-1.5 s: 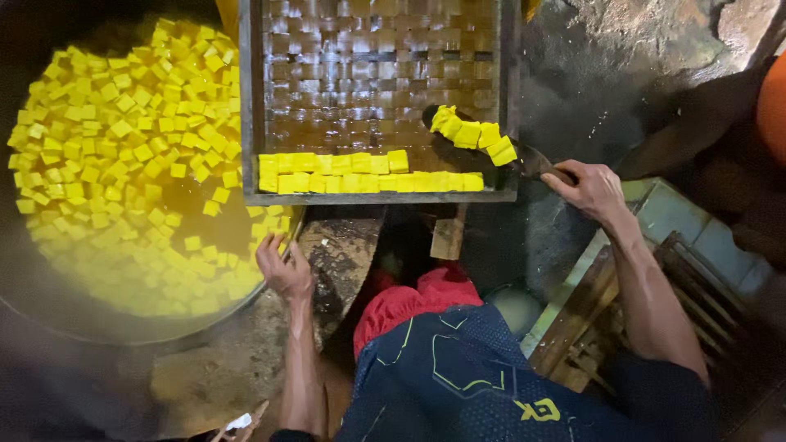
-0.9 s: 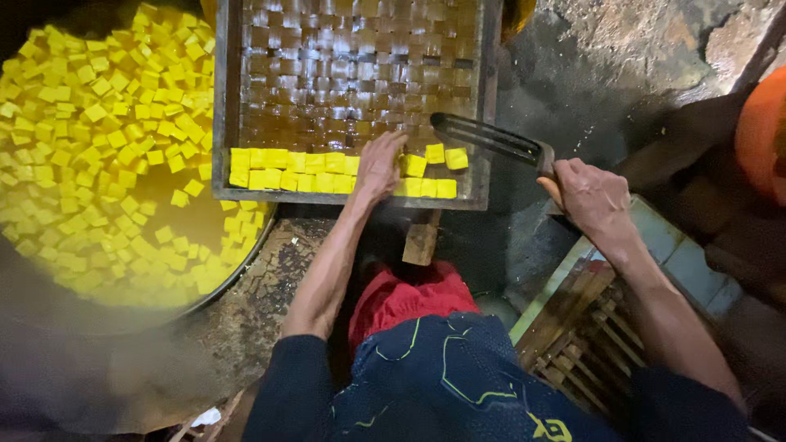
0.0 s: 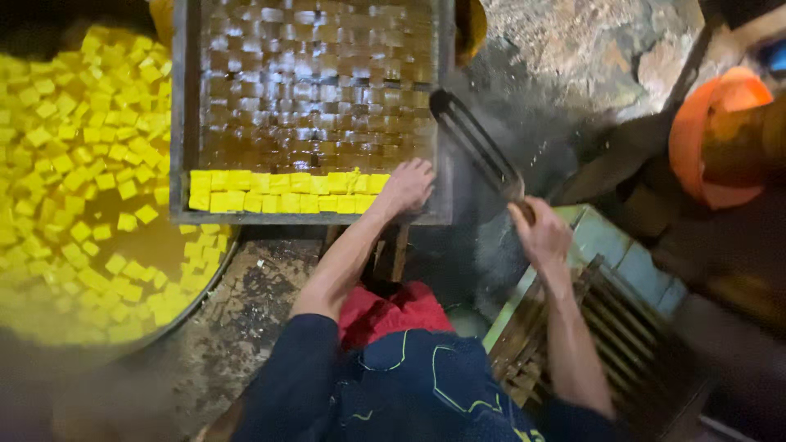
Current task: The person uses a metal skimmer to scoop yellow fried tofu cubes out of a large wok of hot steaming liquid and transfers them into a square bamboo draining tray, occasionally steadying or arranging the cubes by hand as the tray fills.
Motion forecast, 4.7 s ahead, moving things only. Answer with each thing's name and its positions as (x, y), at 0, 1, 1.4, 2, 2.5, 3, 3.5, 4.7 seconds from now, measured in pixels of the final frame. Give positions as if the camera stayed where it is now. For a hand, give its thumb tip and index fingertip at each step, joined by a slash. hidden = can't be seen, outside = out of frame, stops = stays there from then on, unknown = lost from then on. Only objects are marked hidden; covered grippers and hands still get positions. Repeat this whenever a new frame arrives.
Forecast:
slotted metal skimmer: (485, 156) (178, 225) (111, 218) (124, 212) (110, 190) (118, 213) (69, 223) (284, 130)
scoop of yellow tofu cubes: hidden hidden (78, 220) (124, 203) (97, 175) (116, 207) (50, 210) (223, 147)
left hand: (435, 185)/(438, 170) (158, 299)/(131, 292) (177, 296)/(162, 289) (173, 301)/(161, 296) (175, 298)/(165, 292) (157, 298)/(147, 291) (164, 300)/(157, 292) (181, 191)/(166, 179)
right hand: (512, 210)/(524, 200) (188, 232)/(212, 220) (132, 223)/(148, 212) (155, 224)/(175, 222) (118, 196)/(144, 194) (141, 224)/(165, 224) (77, 234)/(99, 225) (331, 164)/(341, 151)

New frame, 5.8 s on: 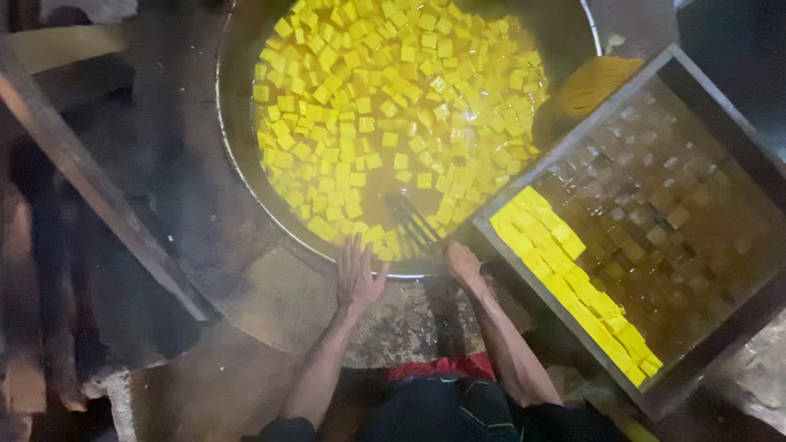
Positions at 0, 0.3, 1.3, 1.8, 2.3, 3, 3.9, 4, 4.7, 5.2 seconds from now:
slotted metal skimmer: (418, 226) (416, 193) (433, 154) (651, 311) (685, 324) (664, 329) (691, 397) (688, 395) (564, 239) (412, 193)
scoop of yellow tofu cubes: (555, 225) (555, 225) (555, 225) (555, 225) (555, 225) (549, 237) (550, 240) (550, 240) hidden hidden
scoop of yellow tofu cubes: hidden hidden (418, 106) (622, 267) (609, 291) (604, 299) (606, 304) (605, 307) hidden hidden
left hand: (388, 264)/(368, 241) (387, 269)/(369, 248) (380, 270)/(366, 255) (398, 267)/(394, 252) (578, 288)/(582, 265) (571, 276)/(577, 256) (595, 303)/(618, 277) (620, 321)/(656, 302) (354, 256)/(351, 241) (384, 260)/(365, 240)
right hand: (433, 243)/(443, 248) (410, 205)/(424, 208) (454, 203)/(457, 198) (674, 355)/(687, 348) (703, 379)/(722, 382) (698, 382)/(712, 381) outside outside (556, 319)/(562, 311) (419, 209)/(435, 212)

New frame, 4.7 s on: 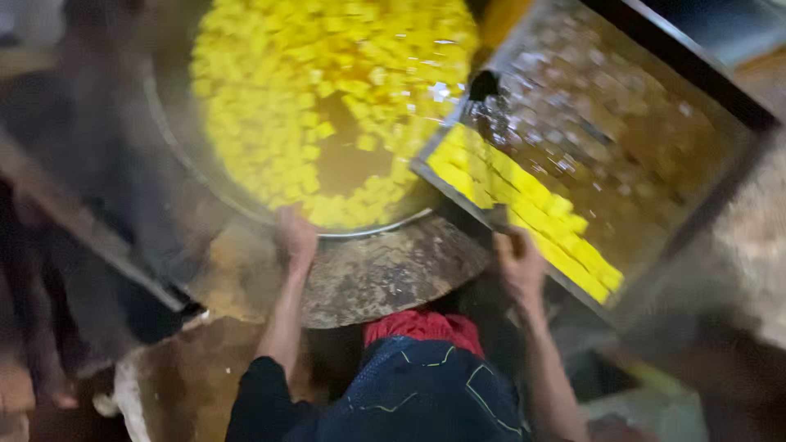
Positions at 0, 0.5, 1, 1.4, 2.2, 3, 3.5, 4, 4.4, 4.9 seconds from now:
slotted metal skimmer: (495, 160) (358, 152) (330, 145) (370, 161) (359, 131) (521, 215) (646, 285) (690, 311) (670, 356) (621, 243)
scoop of yellow tofu cubes: hidden hidden (304, 115) (365, 151) (353, 107) (516, 200) (599, 264) (606, 274) (589, 274) hidden
left hand: (304, 216)/(299, 203) (337, 219)/(318, 203) (335, 219)/(315, 202) (341, 228)/(323, 212) (336, 226)/(321, 209) (331, 229)/(324, 215) (462, 232)/(463, 220) (600, 267)/(618, 241) (612, 280)/(616, 251) (411, 200)/(403, 180)
right hand: (500, 238)/(507, 232) (366, 165)/(385, 167) (359, 176)/(367, 177) (386, 185)/(399, 188) (359, 141)/(371, 147) (543, 281)/(545, 272) (650, 339)/(667, 344) (681, 368)/(696, 371) (658, 411)/(666, 415) (617, 315)/(625, 313)

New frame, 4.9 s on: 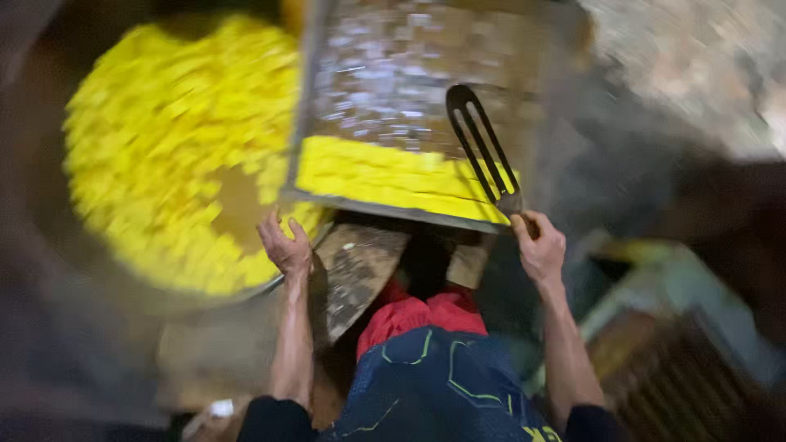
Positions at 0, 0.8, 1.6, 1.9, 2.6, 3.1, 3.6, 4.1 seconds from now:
slotted metal skimmer: (486, 153) (233, 183) (233, 193) (242, 183) (218, 149) (216, 110) (388, 119) (392, 130)
scoop of yellow tofu cubes: hidden hidden (221, 185) (227, 167) (204, 127) (183, 64) (349, 101) (342, 130)
left hand: (296, 215)/(280, 202) (266, 259)/(245, 252) (271, 262)/(254, 255) (268, 263)/(253, 256) (275, 267)/(262, 262) (262, 269)/(249, 265) (249, 231)/(236, 223) (313, 116)/(308, 91)
right hand: (515, 218)/(525, 212) (245, 194)/(263, 190) (253, 209)/(270, 208) (241, 192)/(255, 199) (229, 171)/(246, 171) (263, 157)/(269, 157) (423, 145)/(437, 138) (432, 166)/(438, 154)

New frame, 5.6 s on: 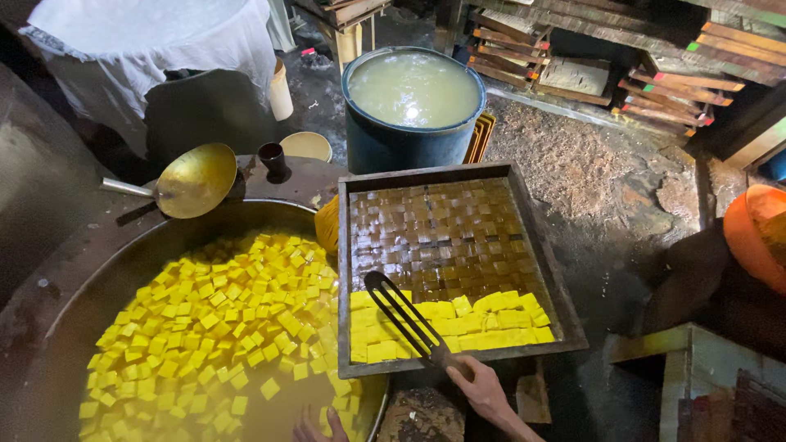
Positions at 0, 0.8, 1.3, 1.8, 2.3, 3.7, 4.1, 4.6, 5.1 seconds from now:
slotted metal skimmer: (408, 319) (332, 353) (300, 412) (261, 382) (270, 383) (246, 365) (253, 376) (243, 359) (262, 388)
scoop of yellow tofu cubes: hidden hidden hidden hidden (266, 381) (232, 363) (237, 372) (227, 359) (253, 385)
left hand: (335, 387)/(313, 380) outside outside outside stops
right hand: (450, 369)/(454, 366) (387, 383)/(389, 379) (326, 417)/(348, 417) (274, 393)/(286, 386) (298, 406)/(313, 403) (259, 375)/(277, 368) (264, 384)/(278, 373) (262, 375)/(278, 364) (293, 400)/(304, 393)

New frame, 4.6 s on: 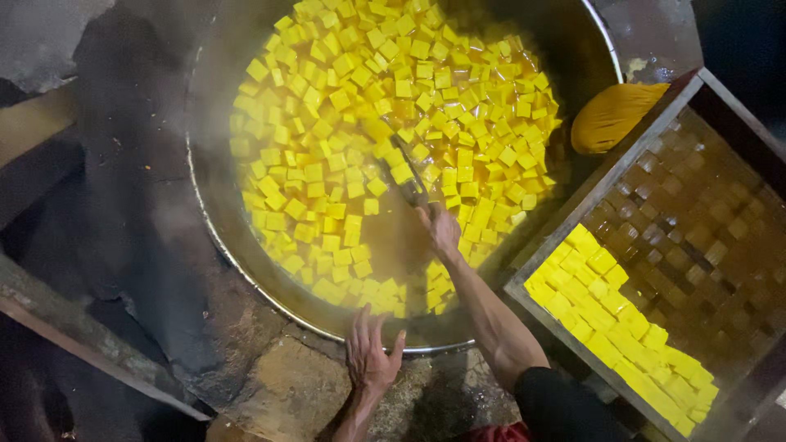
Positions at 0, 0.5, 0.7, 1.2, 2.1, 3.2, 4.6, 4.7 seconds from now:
slotted metal skimmer: (405, 172) (402, 215) (437, 199) (429, 211) (415, 188) (645, 259) (746, 418) (753, 402)
scoop of yellow tofu cubes: (393, 157) (397, 205) (434, 187) (420, 196) (404, 174) (636, 233) (656, 331) (662, 337)
left hand: (401, 335)/(383, 313) (401, 335)/(382, 315) (402, 335)/(383, 315) (401, 334)/(384, 316) (400, 333)/(384, 314) (377, 336)/(367, 327) (638, 333)/(653, 313) (637, 336)/(651, 317)
right hand: (413, 206)/(426, 205) (423, 255)/(430, 253) (441, 237)/(451, 234) (433, 236)/(447, 232) (428, 216)/(441, 211) (670, 319)/(674, 306) outside outside

